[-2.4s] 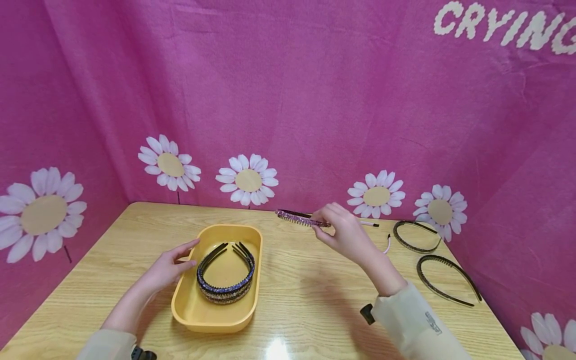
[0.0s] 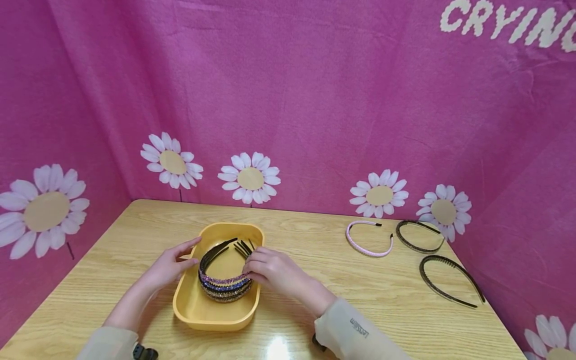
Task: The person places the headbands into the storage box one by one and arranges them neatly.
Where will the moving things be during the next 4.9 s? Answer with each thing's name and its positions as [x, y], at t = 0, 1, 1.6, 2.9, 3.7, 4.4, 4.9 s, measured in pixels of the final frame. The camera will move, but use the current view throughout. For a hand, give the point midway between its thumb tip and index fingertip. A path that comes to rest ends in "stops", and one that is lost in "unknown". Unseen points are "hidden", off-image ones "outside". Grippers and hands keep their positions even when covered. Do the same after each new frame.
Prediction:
right hand: [251, 269] [250, 272] [251, 271] [303, 248] [377, 237] [423, 251] [427, 259]

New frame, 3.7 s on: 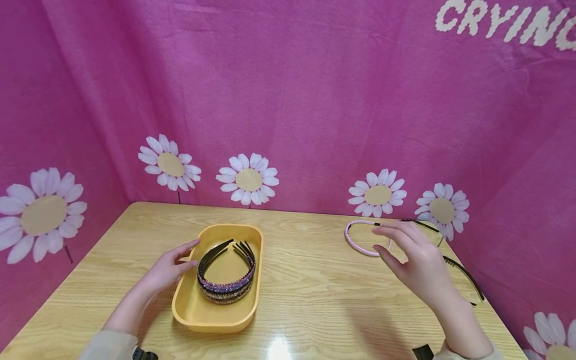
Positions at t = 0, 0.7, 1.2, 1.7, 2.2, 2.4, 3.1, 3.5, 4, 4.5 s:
black rhinestone toothed headband: [457, 268] [457, 268] [457, 268] [426, 265] [425, 262] [425, 261] [424, 259] [415, 254] [401, 244] hidden
right hand: [375, 236] [422, 250] [425, 258] [422, 266] [418, 268] [419, 268] [428, 260] [428, 252] [420, 242] [413, 233]

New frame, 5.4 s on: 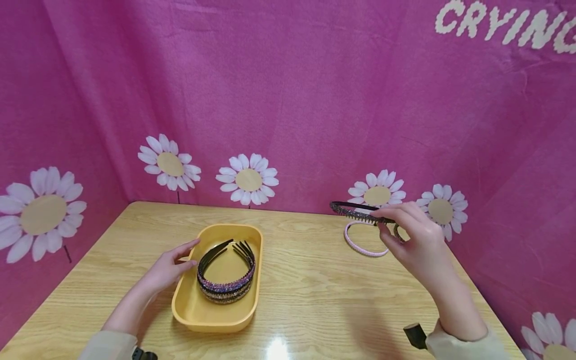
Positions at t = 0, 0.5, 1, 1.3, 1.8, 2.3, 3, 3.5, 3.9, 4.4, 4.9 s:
black rhinestone toothed headband: [356, 213] [323, 210] [283, 221] [263, 231] [230, 257] [222, 273] [220, 277] stops
right hand: [377, 217] [348, 213] [316, 225] [298, 232] [268, 251] [257, 262] [251, 264] [250, 267] stops

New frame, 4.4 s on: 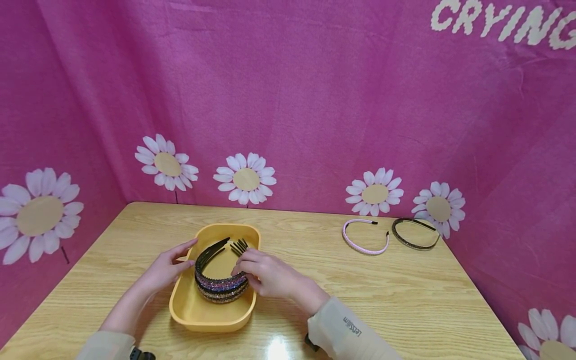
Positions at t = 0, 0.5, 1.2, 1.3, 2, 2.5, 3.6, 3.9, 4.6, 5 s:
right hand: [247, 270] [246, 271] [252, 264] [255, 262] [298, 245] [336, 228] [371, 232] [378, 235] [378, 250] [375, 250]

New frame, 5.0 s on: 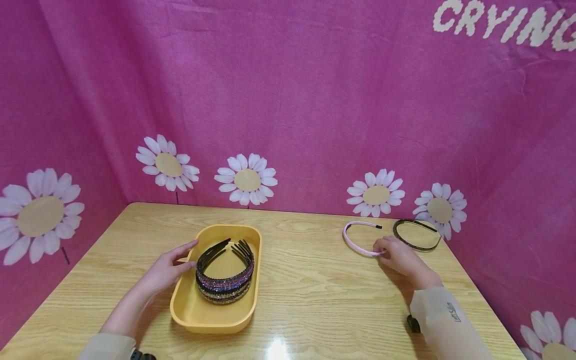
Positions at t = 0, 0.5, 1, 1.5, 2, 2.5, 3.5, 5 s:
light pink headband: [359, 246] [357, 243] [356, 236] [350, 240] [341, 243] [323, 259] [310, 271] [293, 257]
right hand: [376, 251] [375, 246] [375, 237] [375, 232] [366, 233] [349, 254] [326, 276] [314, 261]

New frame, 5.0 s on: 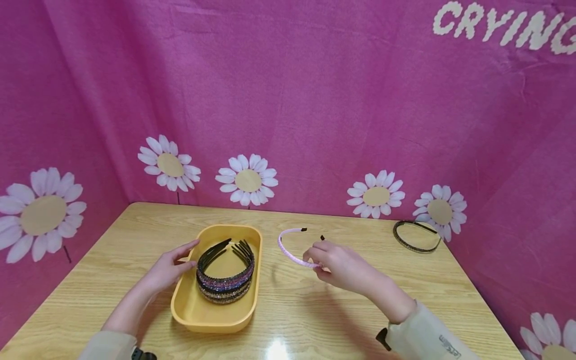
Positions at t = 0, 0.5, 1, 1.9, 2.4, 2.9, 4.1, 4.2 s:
light pink headband: [293, 255] [270, 249] [241, 254] [217, 267] [217, 274] stops
right hand: [314, 261] [296, 253] [274, 254] [246, 260] [246, 264] [247, 268] [261, 257] [268, 253]

